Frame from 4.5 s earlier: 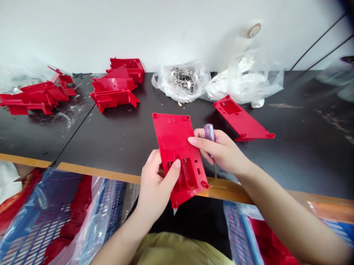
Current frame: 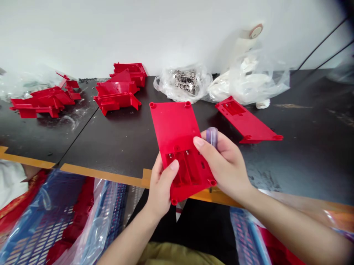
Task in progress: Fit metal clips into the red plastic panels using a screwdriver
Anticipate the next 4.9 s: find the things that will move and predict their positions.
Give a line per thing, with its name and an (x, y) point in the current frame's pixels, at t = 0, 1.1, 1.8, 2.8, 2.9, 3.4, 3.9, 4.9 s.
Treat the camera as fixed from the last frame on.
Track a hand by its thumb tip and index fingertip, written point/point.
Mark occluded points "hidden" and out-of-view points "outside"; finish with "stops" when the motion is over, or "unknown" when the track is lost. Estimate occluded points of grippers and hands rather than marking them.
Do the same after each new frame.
red plastic panel with battery compartment: (180, 150) (168, 145) (170, 149) (173, 155) stops
screwdriver with translucent purple handle: (212, 147) (190, 149) (192, 151) (190, 130) (190, 133) (191, 146) (195, 148) hidden
left hand: (175, 158)/(177, 147) (164, 152)/(165, 150) (166, 154)/(168, 149) (165, 161)/(165, 146) (166, 162)/(166, 146) (166, 162)/(166, 147) (166, 162)/(166, 149) (164, 162)/(164, 149)
right hand: (192, 137)/(199, 151) (175, 142)/(180, 152) (176, 140)/(185, 151) (179, 119)/(195, 132) unknown

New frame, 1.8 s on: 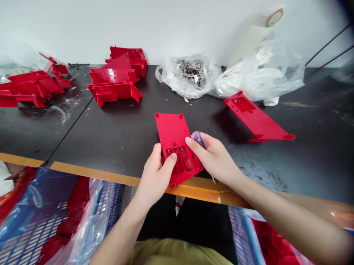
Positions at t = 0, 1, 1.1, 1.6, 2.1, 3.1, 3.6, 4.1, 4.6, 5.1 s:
red plastic panel with battery compartment: (177, 147) (180, 154) stops
screwdriver with translucent purple handle: (202, 150) (214, 128) (213, 133) (210, 147) (214, 149) hidden hidden (205, 132) (201, 139) (200, 139)
left hand: (173, 152)/(175, 147) (172, 160)/(171, 144) (172, 161)/(172, 144) (173, 161)/(172, 145) (172, 161)/(172, 147) (170, 162)/(170, 147) (170, 162)/(171, 146) (171, 160)/(171, 145) stops
right hand: (185, 138)/(194, 150) (202, 115)/(217, 131) unknown

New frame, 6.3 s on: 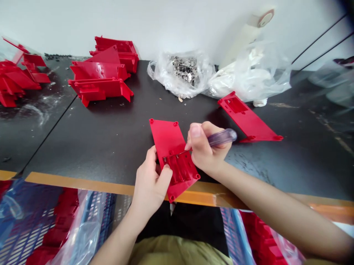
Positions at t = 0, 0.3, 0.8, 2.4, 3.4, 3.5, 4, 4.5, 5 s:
red plastic panel with battery compartment: (173, 156) (173, 157) (173, 156) (173, 158) (174, 157) (169, 155) (175, 151) (173, 153) (181, 164)
screwdriver with translucent purple handle: (203, 144) (206, 144) (202, 145) (193, 150) (210, 130) (240, 121) (308, 173) (231, 184) (212, 159)
left hand: (167, 165)/(166, 147) (166, 166)/(166, 147) (167, 165)/(166, 146) (167, 164)/(168, 147) (163, 164)/(164, 146) (159, 162)/(159, 143) (167, 166)/(172, 153) (164, 166)/(150, 160) (177, 198)/(169, 181)
right hand: (192, 128)/(201, 150) (196, 126)/(204, 148) (189, 128)/(200, 150) (175, 134)/(186, 155) (218, 95)/(207, 129) (260, 78)/(235, 116) (350, 144)/(302, 168) (255, 184)/(226, 171) (213, 159)/(210, 164)

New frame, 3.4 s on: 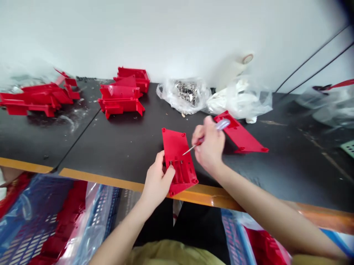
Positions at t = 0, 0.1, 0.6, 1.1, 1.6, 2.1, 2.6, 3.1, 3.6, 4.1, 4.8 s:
red plastic panel with battery compartment: (178, 160) (174, 158) (180, 157) (179, 159) (184, 167) (185, 164) (184, 164) (184, 163) (184, 176) (179, 174) (180, 178)
screwdriver with translucent purple handle: (205, 138) (225, 133) (279, 174) (223, 182) (208, 163) (204, 165) (216, 176) (240, 176) (214, 161) (186, 163) (191, 162)
left hand: (170, 165)/(170, 151) (166, 163)/(167, 148) (173, 167)/(176, 157) (170, 167)/(158, 162) (180, 194)/(174, 180) (181, 187)/(176, 165) (188, 169)/(170, 162) (182, 182)/(174, 162) (170, 169)/(172, 151) (172, 170)/(153, 143) (169, 174)/(161, 144)
right hand: (208, 116)/(203, 138) (234, 107)/(221, 130) (301, 152)/(275, 170) (239, 180)/(219, 173) (209, 162)/(207, 168) (203, 164)/(203, 169) (208, 171)/(207, 175) (236, 169)/(233, 177) (206, 161)/(202, 160) (181, 168)/(179, 167) (188, 165)/(186, 166)

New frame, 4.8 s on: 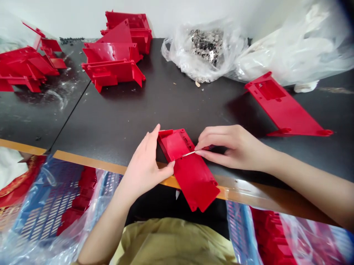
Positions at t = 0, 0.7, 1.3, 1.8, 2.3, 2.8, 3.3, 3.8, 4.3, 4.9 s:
screwdriver with translucent purple handle: (204, 149) (204, 153) (202, 154) (201, 154) (201, 143) (200, 159) (193, 158) stops
left hand: (173, 161)/(163, 125) (186, 161)/(161, 114) (186, 163)/(168, 113) (187, 158)/(170, 119) (184, 144)/(174, 120) (170, 164)/(159, 119) (178, 164)/(167, 127) (177, 162)/(168, 130) stops
right hand: (199, 153)/(196, 153) (201, 155)/(197, 154) (197, 156)/(196, 157) (195, 154)/(201, 160) (190, 145)/(203, 153) (196, 161)/(193, 164) (189, 159)/(188, 161) (189, 159)/(190, 161) (187, 158)/(190, 162) (186, 158)/(193, 160)

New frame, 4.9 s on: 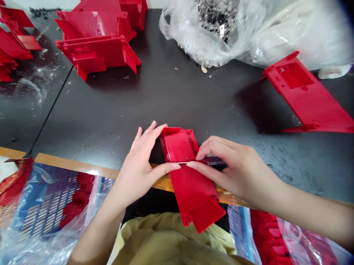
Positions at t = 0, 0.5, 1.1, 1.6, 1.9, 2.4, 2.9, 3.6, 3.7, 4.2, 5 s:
red plastic panel with battery compartment: (190, 177) (189, 174) (190, 175) (189, 173) (190, 174) (191, 174) (190, 171) (189, 171) (189, 172) (189, 176) (176, 165)
screwdriver with translucent purple handle: (201, 161) (204, 160) (202, 159) (201, 158) (201, 159) (201, 159) (200, 158) (200, 157) (200, 156) (287, 149) (232, 175)
left hand: (180, 164)/(170, 126) (179, 163)/(167, 124) (180, 164)/(168, 126) (179, 161)/(166, 126) (178, 162)/(167, 125) (178, 161)/(167, 125) (179, 158)/(169, 125) (178, 154)/(169, 131) (178, 152)/(169, 130) (177, 165)/(156, 123) (168, 176)/(145, 138)
right hand: (192, 162)/(199, 163) (198, 165)/(199, 162) (196, 161)/(199, 159) (194, 160)/(201, 157) (193, 160)/(201, 159) (194, 160)/(201, 160) (191, 158)/(200, 159) (187, 154)/(206, 166) (188, 154)/(207, 168) (261, 125)/(232, 154) unknown

